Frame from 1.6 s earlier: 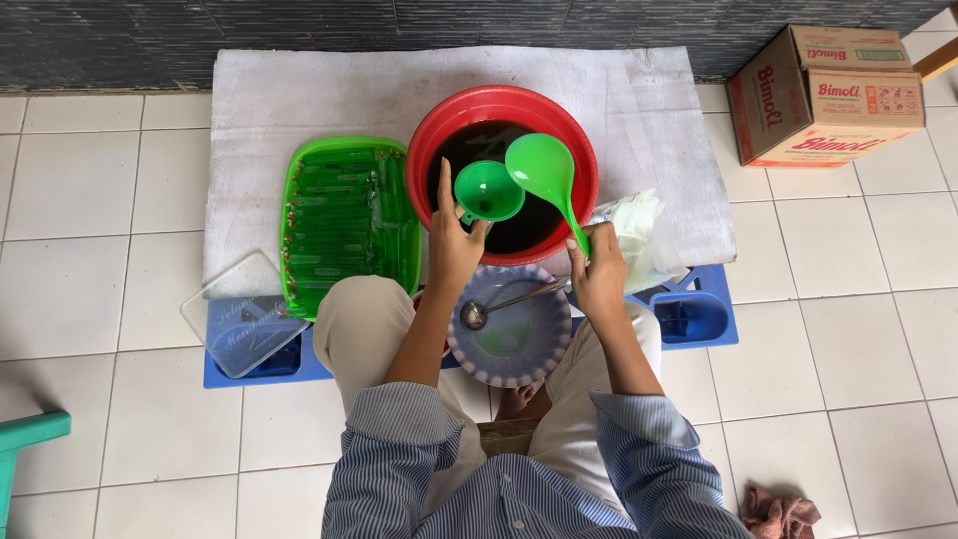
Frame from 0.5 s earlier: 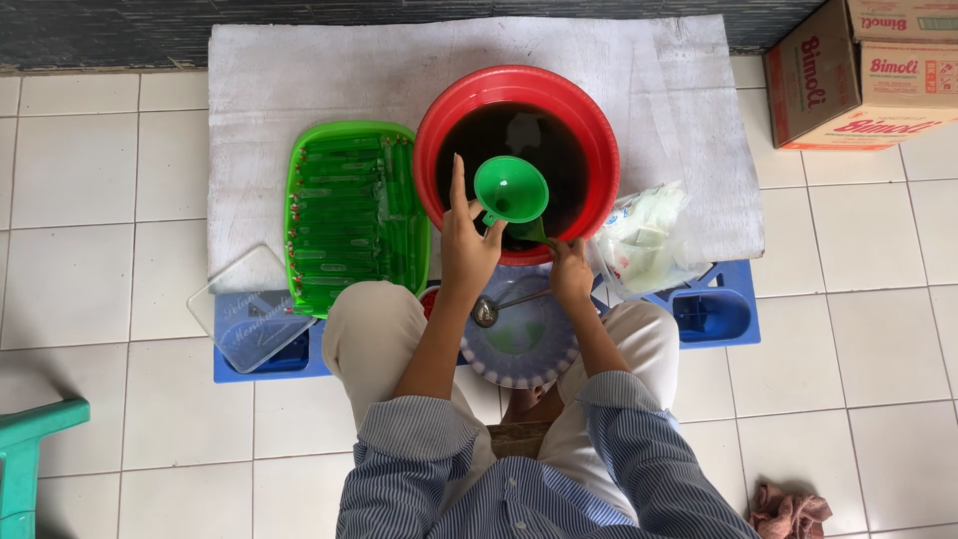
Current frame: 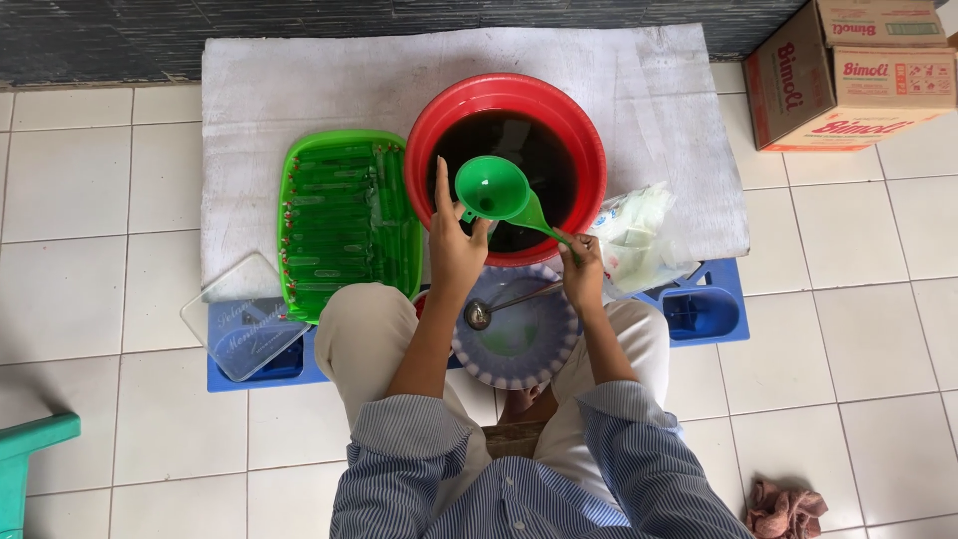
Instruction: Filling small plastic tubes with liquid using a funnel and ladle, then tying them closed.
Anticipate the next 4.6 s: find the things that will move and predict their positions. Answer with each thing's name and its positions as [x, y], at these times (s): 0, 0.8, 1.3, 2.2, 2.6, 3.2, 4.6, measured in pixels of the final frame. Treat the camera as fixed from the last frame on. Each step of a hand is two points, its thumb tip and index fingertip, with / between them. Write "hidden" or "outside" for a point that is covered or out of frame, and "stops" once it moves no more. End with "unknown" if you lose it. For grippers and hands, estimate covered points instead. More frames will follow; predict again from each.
green plastic funnel: [491, 187] [491, 190] [481, 199] [492, 192] [489, 192] [486, 190] [470, 195]
green plastic ladle: [527, 213] [556, 175] [511, 198] [528, 236] [528, 236] [535, 201] [512, 197]
right hand: [562, 244]/[557, 229] [622, 222]/[607, 202] [571, 248]/[561, 233] [554, 251]/[556, 248] [550, 245]/[549, 240] [576, 225]/[574, 217] [577, 226]/[573, 218]

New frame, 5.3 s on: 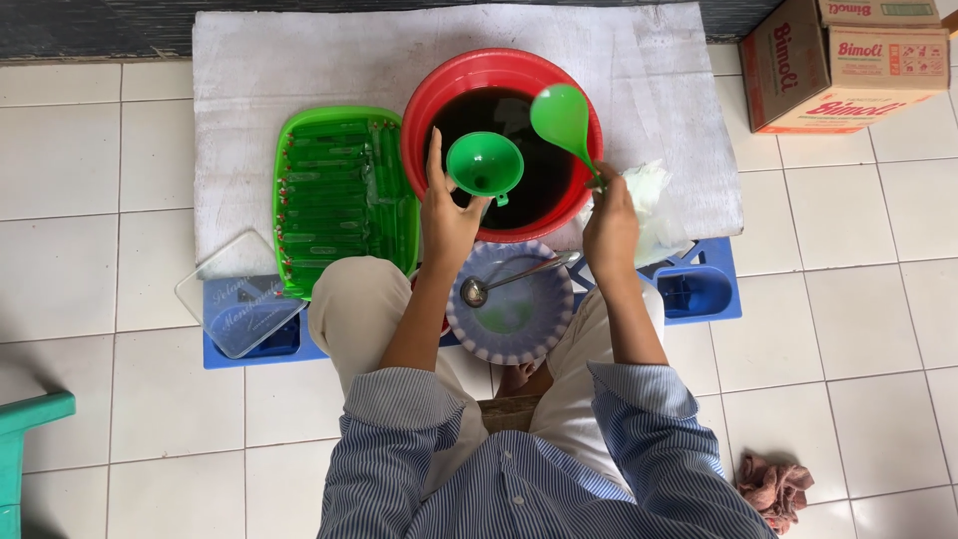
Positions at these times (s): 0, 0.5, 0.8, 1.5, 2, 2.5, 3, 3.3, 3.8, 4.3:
green plastic ladle: [564, 124] [529, 213] [526, 216] [528, 167] [559, 113] [547, 120] [525, 129] [550, 106] [522, 209] [523, 216]
left hand: [485, 192]/[433, 137] [495, 177]/[440, 121] [486, 180]/[427, 132] [484, 186]/[437, 144] [489, 184]/[453, 139] [496, 191]/[463, 142] [492, 187]/[455, 140] [486, 186]/[449, 141] [490, 184]/[453, 142] [493, 186]/[457, 143]
right hand: [598, 192]/[599, 166] [554, 236]/[550, 226] [554, 233]/[547, 225] [574, 202]/[565, 186] [629, 168]/[613, 144] [637, 176]/[609, 156] [609, 193]/[587, 180] [601, 174]/[594, 154] [547, 230]/[549, 228] [542, 231]/[543, 228]

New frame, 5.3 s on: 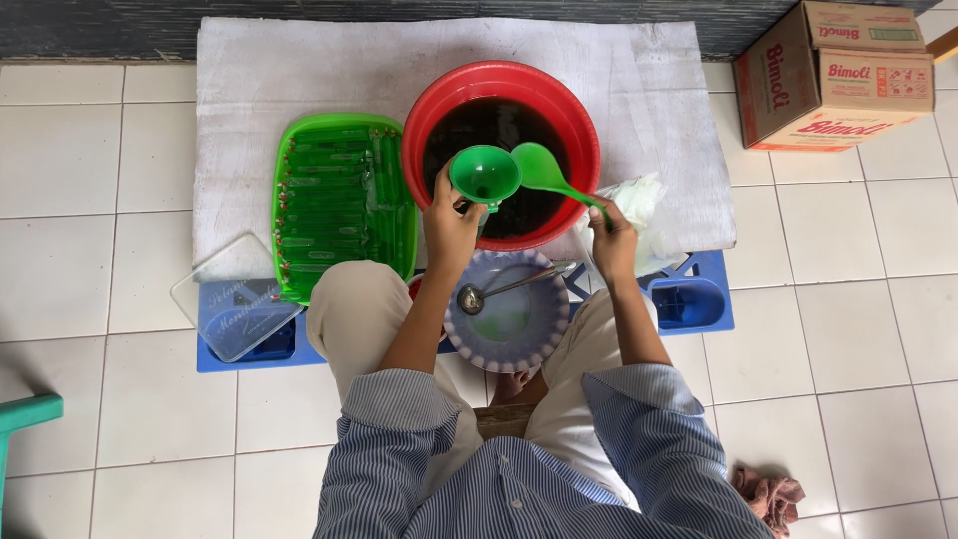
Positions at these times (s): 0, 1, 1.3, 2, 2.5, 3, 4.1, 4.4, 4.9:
green plastic ladle: [542, 171] [510, 165] [516, 147] [521, 219] [521, 216] [530, 180] [535, 136] [515, 155] [539, 169]
right hand: [592, 207]/[585, 196] [586, 200]/[572, 188] [593, 195]/[578, 185] [551, 243]/[549, 236] [550, 240]/[543, 231] [567, 223]/[563, 211] [623, 196]/[600, 167] [613, 207]/[587, 184] [579, 228]/[571, 212]

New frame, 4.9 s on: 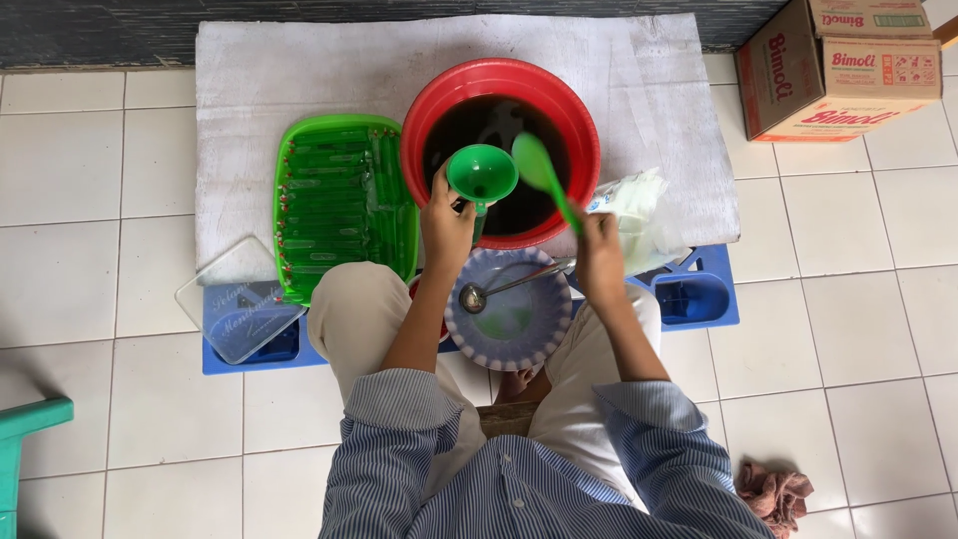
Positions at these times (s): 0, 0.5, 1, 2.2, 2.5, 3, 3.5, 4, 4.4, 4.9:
green plastic funnel: [481, 174] [479, 184] [493, 222] [503, 324] stops
green plastic ladle: [539, 168] [514, 260] [506, 300] stops
small clear plastic tube: [479, 228] [481, 238] [485, 287] [497, 301] [517, 334] [558, 339] [578, 408] [574, 397] [543, 355] [550, 387]
left hand: [475, 200]/[452, 160] [485, 211]/[458, 179] [490, 256]/[484, 237] [528, 288]/[519, 281] [562, 324]/[549, 324] [567, 324]/[577, 310] [585, 363]/[584, 345] [591, 366]/[577, 361] [555, 323]/[538, 344] [575, 338]/[570, 357]
right hand: [580, 226]/[571, 210] [550, 307]/[547, 293] [522, 298]/[547, 264] [526, 312]/[540, 281] [547, 332]/[540, 315] [576, 325]/[567, 318] [557, 349]/[546, 351] [576, 347]/[553, 334] [528, 348]/[543, 332] [546, 352]/[510, 367]

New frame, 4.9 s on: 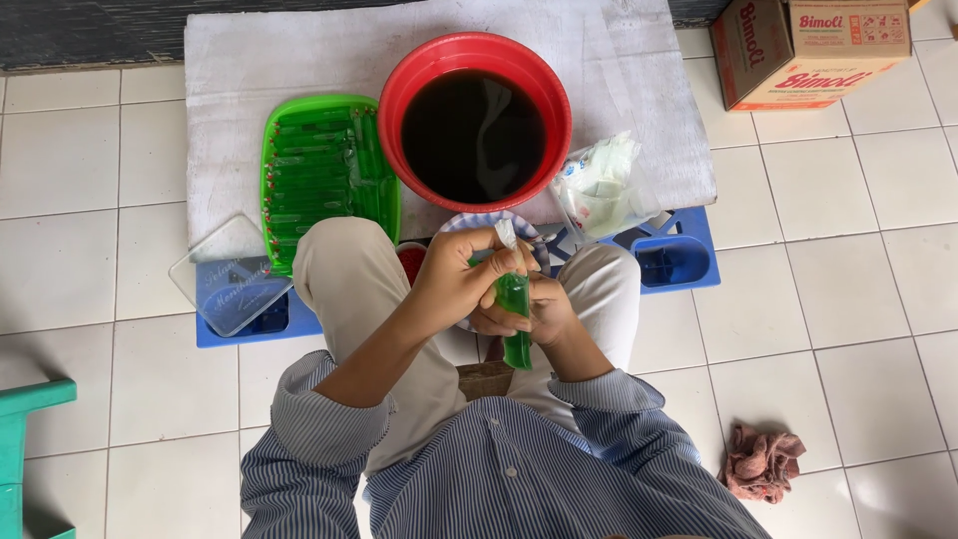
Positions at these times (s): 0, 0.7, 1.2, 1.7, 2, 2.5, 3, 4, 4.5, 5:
small clear plastic tube: [513, 307] [479, 284] [416, 256] [381, 258] [359, 234] [369, 241] [384, 253] [498, 304] [502, 324] [505, 269]
thin rubber band: hidden hidden hidden hidden hidden hidden [439, 258] [513, 249] [513, 254] hidden
left hand: [527, 247]/[525, 267] [469, 230]/[475, 264] [435, 224]/[432, 245] [382, 224]/[383, 236] [362, 219]/[359, 231] [367, 218]/[363, 231] [391, 224]/[385, 233] [506, 254]/[512, 264] [499, 262]/[517, 283] [508, 245]/[516, 257]
right hand: [514, 284]/[479, 297] [490, 258]/[463, 297] [420, 266]/[418, 279] [434, 259]/[431, 248] [420, 273]/[421, 265] [427, 261]/[427, 267] [429, 263]/[436, 265] [516, 252]/[526, 248] [518, 252]/[508, 263] [574, 266]/[554, 283]

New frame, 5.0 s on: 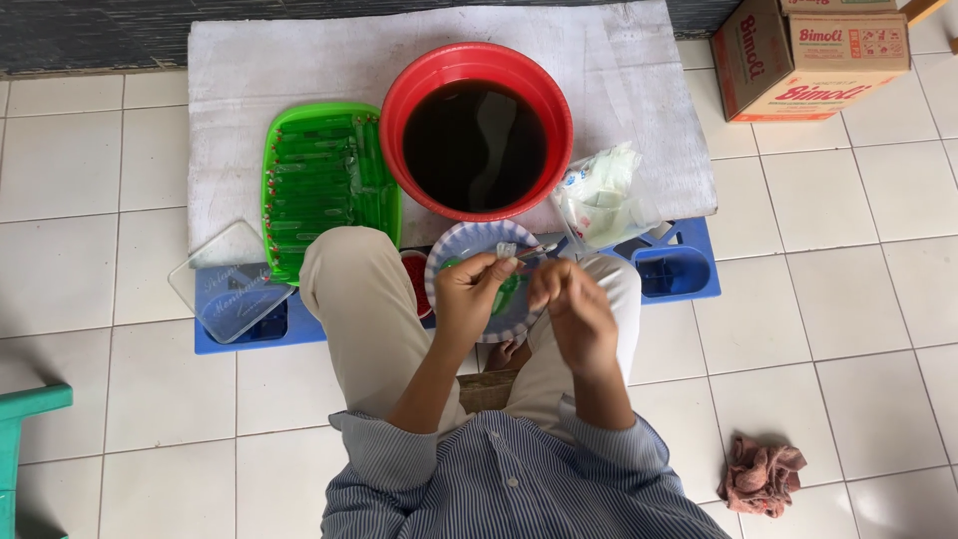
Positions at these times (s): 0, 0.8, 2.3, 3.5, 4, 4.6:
small clear plastic tube: [506, 280] [510, 313] [499, 285] [473, 284] [452, 286] [485, 297]
thin rubber band: hidden hidden [528, 297] [509, 289] hidden hidden
left hand: [509, 256]/[518, 268] [521, 255]/[525, 267] [513, 275]/[509, 292] [476, 262]/[486, 273] [525, 278]/[509, 288] [501, 309]/[503, 300]
right hand: [575, 279]/[555, 296] [549, 308]/[526, 323] [545, 293]/[523, 308] [551, 280]/[556, 317] [502, 301]/[493, 283] [512, 304]/[520, 305]

